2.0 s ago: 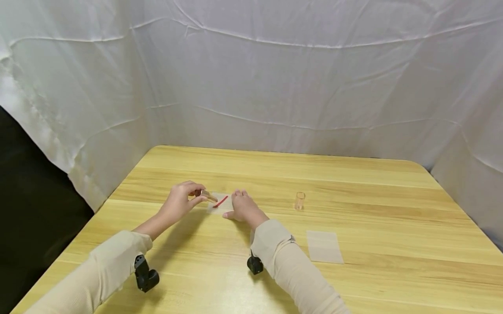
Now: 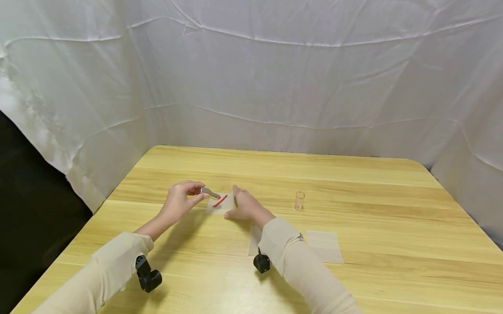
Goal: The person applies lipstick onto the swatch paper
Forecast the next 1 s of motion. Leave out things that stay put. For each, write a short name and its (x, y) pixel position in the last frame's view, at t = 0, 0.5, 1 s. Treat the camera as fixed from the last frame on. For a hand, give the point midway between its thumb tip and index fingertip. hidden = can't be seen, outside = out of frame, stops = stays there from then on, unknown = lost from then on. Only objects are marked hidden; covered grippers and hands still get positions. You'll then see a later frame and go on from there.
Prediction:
right hand: (230, 198) (232, 196) (242, 201)

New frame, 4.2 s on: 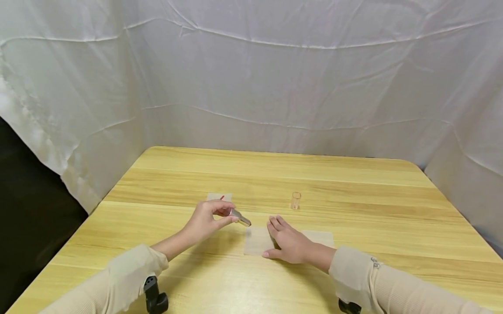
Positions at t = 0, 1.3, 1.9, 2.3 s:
red lipstick in metallic tube: (240, 217) (252, 223) stops
left hand: (238, 214) (252, 221) (256, 221) (257, 221)

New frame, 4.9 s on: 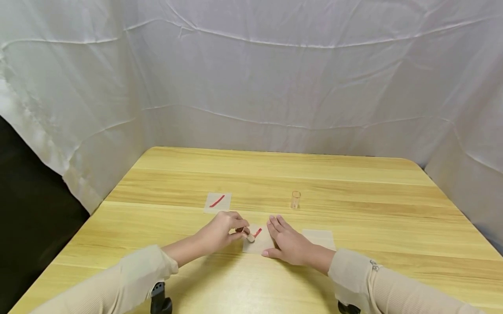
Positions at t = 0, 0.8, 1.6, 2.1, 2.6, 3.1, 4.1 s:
red lipstick in metallic tube: (245, 233) (242, 235) (245, 225) (249, 220) (253, 216) (256, 216) (280, 219)
left hand: (250, 233) (247, 235) (247, 224) (250, 219) (253, 215) (256, 215) (279, 218)

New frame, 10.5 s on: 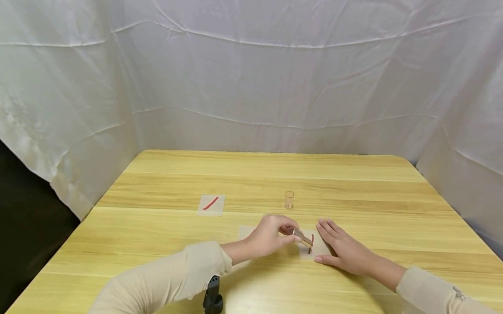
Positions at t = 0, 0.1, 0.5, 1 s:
red lipstick in metallic tube: (300, 236) (300, 234) (291, 228) (276, 223)
left hand: (301, 236) (300, 234) (289, 228) (273, 223)

